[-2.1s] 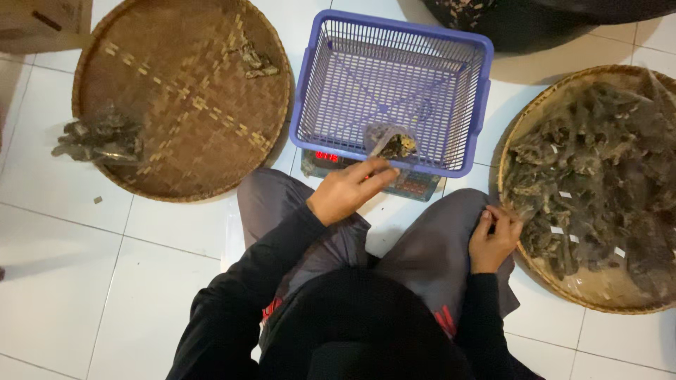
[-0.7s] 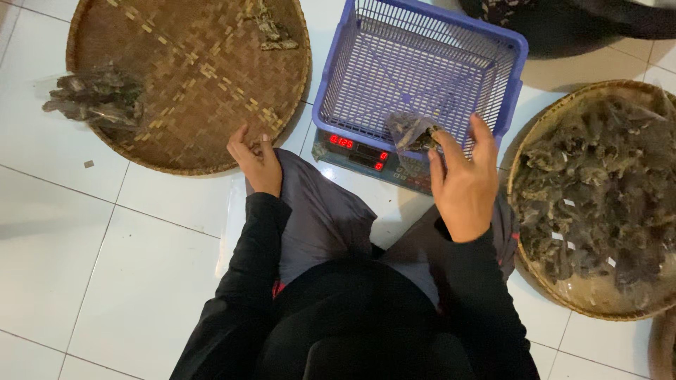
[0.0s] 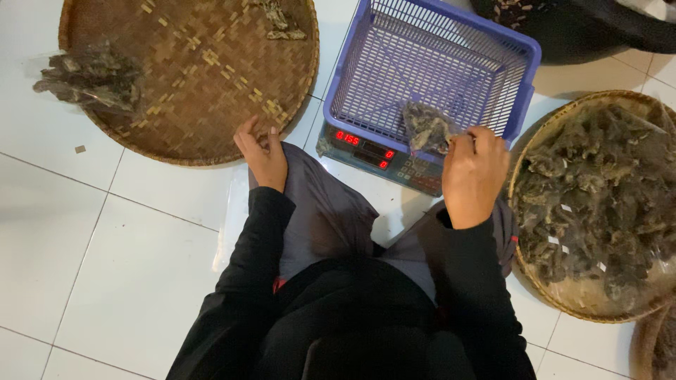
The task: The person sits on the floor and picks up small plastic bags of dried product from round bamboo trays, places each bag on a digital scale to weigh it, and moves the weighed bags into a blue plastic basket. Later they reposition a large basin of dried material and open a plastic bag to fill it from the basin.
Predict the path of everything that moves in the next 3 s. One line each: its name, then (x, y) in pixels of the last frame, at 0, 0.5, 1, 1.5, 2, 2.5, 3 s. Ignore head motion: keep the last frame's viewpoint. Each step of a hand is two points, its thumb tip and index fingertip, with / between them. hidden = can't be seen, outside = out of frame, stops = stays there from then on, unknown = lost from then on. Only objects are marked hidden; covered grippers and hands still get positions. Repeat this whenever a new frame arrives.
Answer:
clear plastic bag of dried product: (95, 72) (95, 72) (95, 72) (95, 72) (95, 72) (95, 72) (90, 58)
long pale dried piece: (448, 139) (453, 150) (467, 204) (457, 209) hidden hidden hidden
left hand: (273, 130)/(257, 117) (273, 129)/(257, 117) (269, 130)/(254, 118) (270, 131)/(253, 120) (270, 129)/(254, 118) (248, 118)/(232, 107) (36, 42)/outside
right hand: (455, 142)/(459, 141) (462, 177)/(465, 175) (488, 234)/(492, 232) (480, 237)/(484, 234) (629, 36)/(642, 31) unknown

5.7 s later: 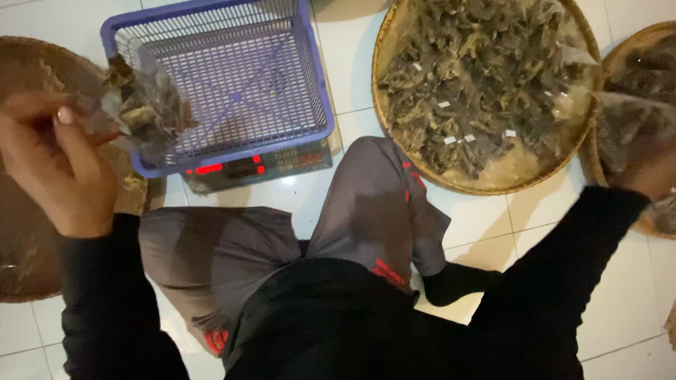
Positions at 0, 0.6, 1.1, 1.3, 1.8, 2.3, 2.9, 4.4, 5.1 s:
clear plastic bag of dried product: (623, 121) (573, 20) (553, 15) (553, 15) hidden hidden hidden hidden hidden
clear plastic bag of dried product: (146, 106) (172, 74) (229, 48) (257, 94) (239, 116) stops
slender dried piece: hidden hidden hidden hidden hidden hidden hidden (285, 151) (236, 126)
left hand: (63, 123)/(64, 110) (109, 77)/(102, 68) (195, 48)/(194, 43) (224, 105)/(225, 92) (195, 154)/(188, 140) (97, 183)/(78, 176) (92, 110)/(62, 97) (225, 171)/(216, 169) (218, 152)/(224, 150)
right hand: (654, 143)/(658, 129) (615, 27)/(617, 17) (590, 64)/(591, 55) (540, 85)/(540, 76) (398, 86)/(394, 72) (400, 132)/(402, 123) (396, 126)/(399, 121) (286, 167)/(283, 161) (220, 137)/(216, 128)

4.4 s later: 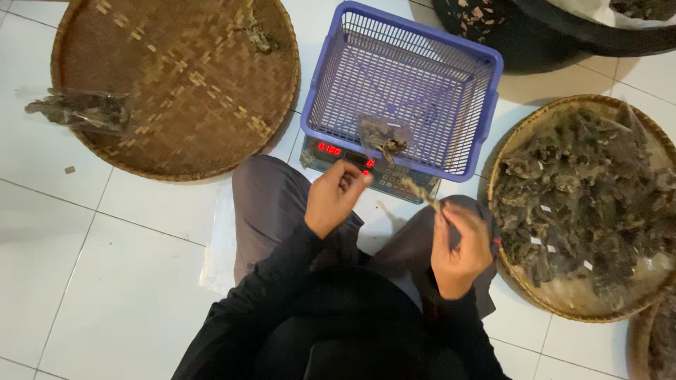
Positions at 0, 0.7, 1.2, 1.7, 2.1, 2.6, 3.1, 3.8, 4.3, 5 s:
slender dried piece: (420, 192) (384, 147) (398, 153) stops
left hand: (372, 182)/(360, 175) (369, 162)/(369, 162) (278, 160)/(292, 162) (248, 166)/(250, 157) (188, 135)/(185, 130) (269, 108)/(252, 111) (375, 168)/(379, 151) (268, 146)/(261, 136) (266, 129)/(261, 120) (267, 34)/(260, 10)
right hand: (442, 214)/(449, 210) (390, 156)/(393, 148) (490, 206)/(491, 198) (498, 217)/(502, 211) (497, 210)/(501, 208) (491, 205)/(490, 200) (490, 210)/(491, 204) (496, 213)/(497, 208) (494, 209)/(497, 204) (482, 188)/(484, 187)

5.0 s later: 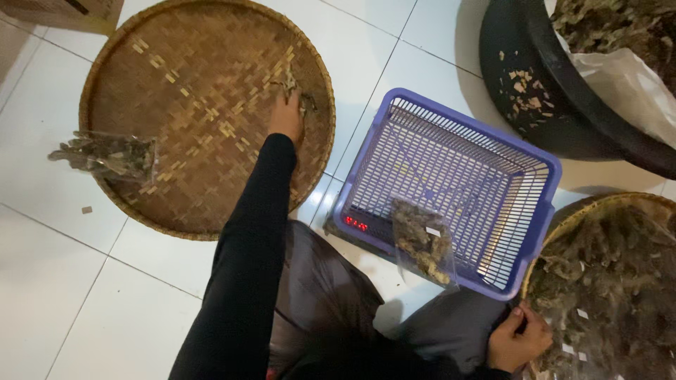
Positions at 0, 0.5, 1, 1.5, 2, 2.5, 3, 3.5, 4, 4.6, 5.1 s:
clear plastic bag of dried product: (423, 240) (423, 240) (423, 240) (423, 240) (402, 247) (546, 323) outside outside outside outside outside
small bunch of loose dried pieces: (295, 95) (304, 119) (301, 157) (288, 168) stops
small dark dried piece: hidden hidden (290, 136) (364, 308) (257, 209) hidden hidden hidden hidden hidden hidden
left hand: (305, 107)/(301, 84) (312, 115)/(307, 108) (300, 135)/(296, 133) (367, 338)/(363, 322) (271, 226)/(261, 223) (262, 217)/(252, 212) (271, 239)/(264, 228) (266, 239)/(258, 235) (268, 238)/(263, 232) (275, 237)/(268, 232) (283, 230)/(276, 225)
right hand: (519, 309)/(521, 308) (515, 309)/(516, 306) (518, 319)/(521, 314) (440, 349)/(451, 339) (432, 298)/(437, 287) outside outside outside outside outside outside

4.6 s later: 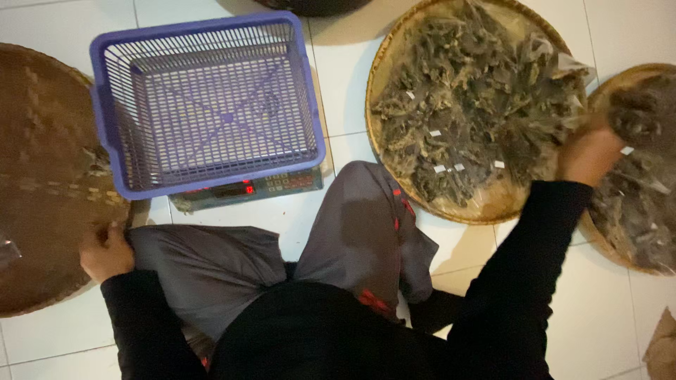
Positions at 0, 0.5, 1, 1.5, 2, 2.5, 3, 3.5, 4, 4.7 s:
clear plastic bag of dried product: (632, 114) (552, 22) hidden hidden hidden hidden hidden hidden hidden hidden
clear plastic bag of dried product: (8, 251) (8, 251) (8, 251) (8, 251) outside outside outside (194, 95) (222, 155) (206, 154)
left hand: (113, 223)/(107, 223) (118, 212)/(111, 213) (121, 200)/(109, 201) outside outside outside outside (150, 130)/(148, 115) (226, 209)/(215, 192) (97, 227)/(74, 226)
right hand: (590, 124)/(587, 116) outside (532, 23)/(537, 20) (396, 161)/(402, 156) (383, 156)/(386, 152) (373, 161)/(377, 157) (385, 166)/(386, 164) (394, 172)/(395, 168) (398, 173)/(399, 170) (388, 164)/(388, 159)

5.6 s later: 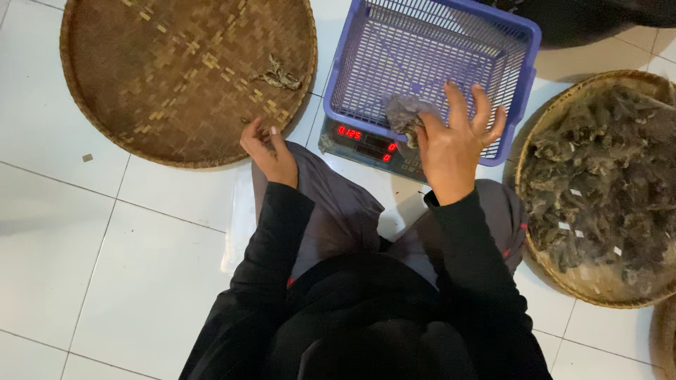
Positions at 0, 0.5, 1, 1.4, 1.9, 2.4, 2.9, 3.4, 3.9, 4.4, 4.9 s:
thin brown dried piece: hidden (433, 136) (444, 148) (457, 189) (367, 230) (255, 105) (267, 100) stops
short dried piece: hidden hidden hidden hidden hidden hidden hidden (427, 133) (440, 142) (394, 219) (391, 221)
left hand: (273, 129)/(258, 118) (274, 128)/(267, 120) (277, 129)/(273, 123) (295, 161)/(288, 153) (356, 243)/(351, 223) (257, 116)/(245, 111) (279, 126)/(271, 116) (292, 136)/(286, 127) (291, 136)/(284, 127) (363, 224)/(363, 201) (387, 227)/(389, 215)
right hand: (416, 130)/(423, 122) (430, 143)/(434, 136) (454, 160)/(463, 160) (459, 194)/(476, 191) (386, 236)/(389, 223) (436, 204)/(442, 196) (434, 183)/(441, 173) (417, 147)/(428, 143) (440, 153)/(448, 149) (398, 226)/(404, 219) (389, 233)/(396, 220)

